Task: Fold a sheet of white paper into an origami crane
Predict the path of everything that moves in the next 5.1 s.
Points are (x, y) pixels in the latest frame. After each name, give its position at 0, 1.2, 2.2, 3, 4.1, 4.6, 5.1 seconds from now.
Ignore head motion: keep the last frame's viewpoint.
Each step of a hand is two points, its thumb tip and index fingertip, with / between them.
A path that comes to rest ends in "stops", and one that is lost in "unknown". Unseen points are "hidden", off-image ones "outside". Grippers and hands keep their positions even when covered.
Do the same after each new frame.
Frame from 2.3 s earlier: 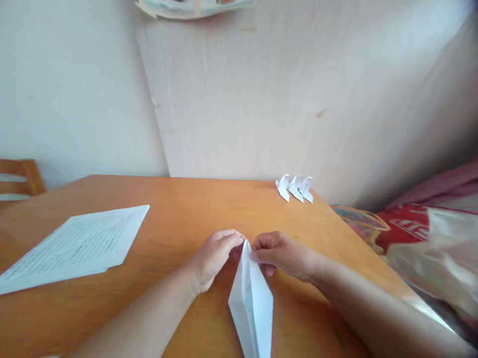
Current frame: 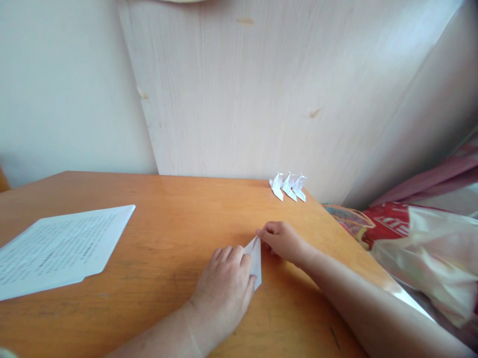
partly folded white origami paper: (253, 265) (254, 260) (237, 240) (240, 246) stops
left hand: (252, 277)/(249, 276) (259, 278)/(261, 270) (226, 254)/(243, 256) (239, 250)/(246, 246) (230, 245)/(240, 242) (237, 257)/(239, 242) (241, 262)/(239, 243)
right hand: (257, 232)/(265, 242) (256, 238)/(265, 242) (266, 258)/(267, 263) (259, 239)/(256, 237) (256, 264)/(251, 267) stops

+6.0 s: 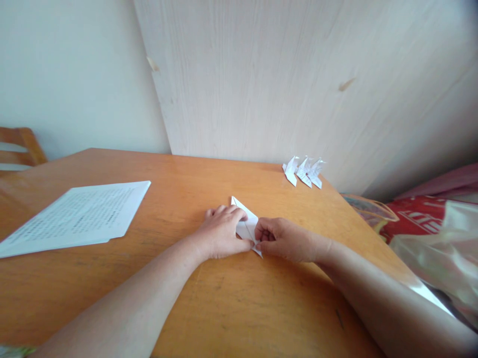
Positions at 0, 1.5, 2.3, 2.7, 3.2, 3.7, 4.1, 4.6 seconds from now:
right hand: (261, 246)/(261, 244) (263, 250)/(262, 246) (265, 250)/(264, 247) (267, 252)/(265, 247) (273, 252)/(269, 253) stops

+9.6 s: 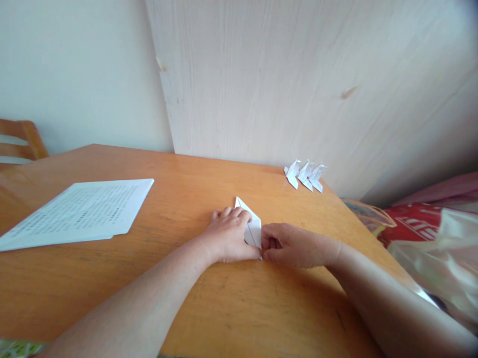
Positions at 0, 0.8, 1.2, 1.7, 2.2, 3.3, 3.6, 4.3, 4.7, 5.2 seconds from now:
left hand: (261, 253)/(252, 227) (261, 260)/(253, 226) (265, 266)/(253, 226) (259, 264)/(252, 227) (244, 229)/(252, 223) (241, 234)/(252, 221) (241, 235)/(253, 224) (241, 235)/(254, 223) (242, 235)/(254, 223) (241, 234)/(252, 205)
right hand: (271, 255)/(270, 254) (272, 253)/(271, 253) (270, 253)/(270, 254) (270, 233)/(266, 234) (263, 232)/(252, 230) (266, 236)/(264, 241) (272, 248)/(270, 254) (275, 268)/(274, 268) (274, 260)/(274, 270) (262, 228)/(251, 226)

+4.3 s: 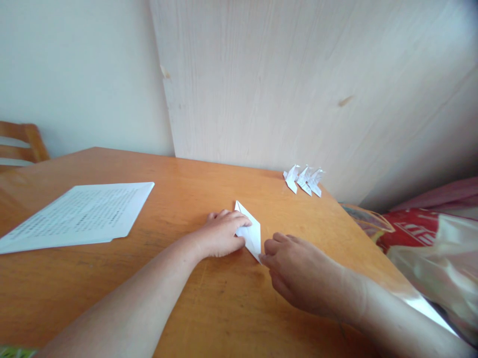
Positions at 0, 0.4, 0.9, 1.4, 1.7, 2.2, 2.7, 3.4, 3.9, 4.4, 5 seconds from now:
left hand: (241, 240)/(253, 227) (242, 240)/(253, 228) (240, 238)/(251, 209) (241, 238)/(251, 208) (235, 225)/(249, 213) (231, 227)/(246, 218) (233, 226)/(246, 217) (234, 227)/(246, 217) (235, 228)/(247, 217) (239, 234)/(247, 218) (240, 234)/(246, 219)
right hand: (274, 273)/(273, 273) (273, 265)/(273, 275) (261, 232)/(251, 231) (250, 239)/(249, 242) (253, 239)/(250, 241) (254, 239)/(247, 238) (254, 239)/(238, 233) (259, 244)/(240, 237) (259, 249)/(238, 249) (257, 251)/(240, 250) (261, 252)/(243, 249)

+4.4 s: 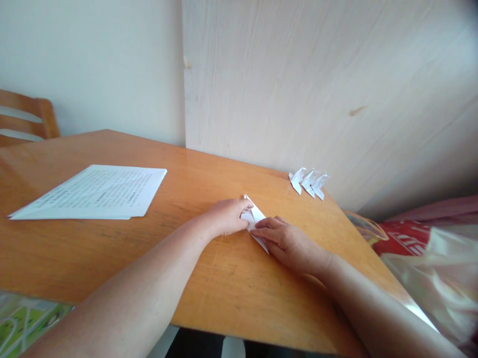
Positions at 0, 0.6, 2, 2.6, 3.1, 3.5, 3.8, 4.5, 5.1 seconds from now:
partly folded white origami paper: (254, 222) (254, 222) (256, 224) (257, 224) (258, 223) (258, 224) (258, 224) (263, 231) (265, 236)
left hand: (247, 225)/(255, 211) (248, 225)/(254, 212) (260, 234)/(256, 222) (262, 245)/(257, 217) (268, 241)/(258, 216) (267, 249)/(258, 217) (268, 251)/(259, 216) (258, 244)/(269, 214) (261, 250)/(272, 221)
right hand: (265, 241)/(248, 239) (268, 242)/(252, 238) (274, 242)/(263, 241) (277, 244)/(264, 234) (277, 242)/(265, 236) (276, 243)/(265, 236) (276, 244)/(264, 236) (278, 229)/(266, 222) (276, 223)/(265, 217)

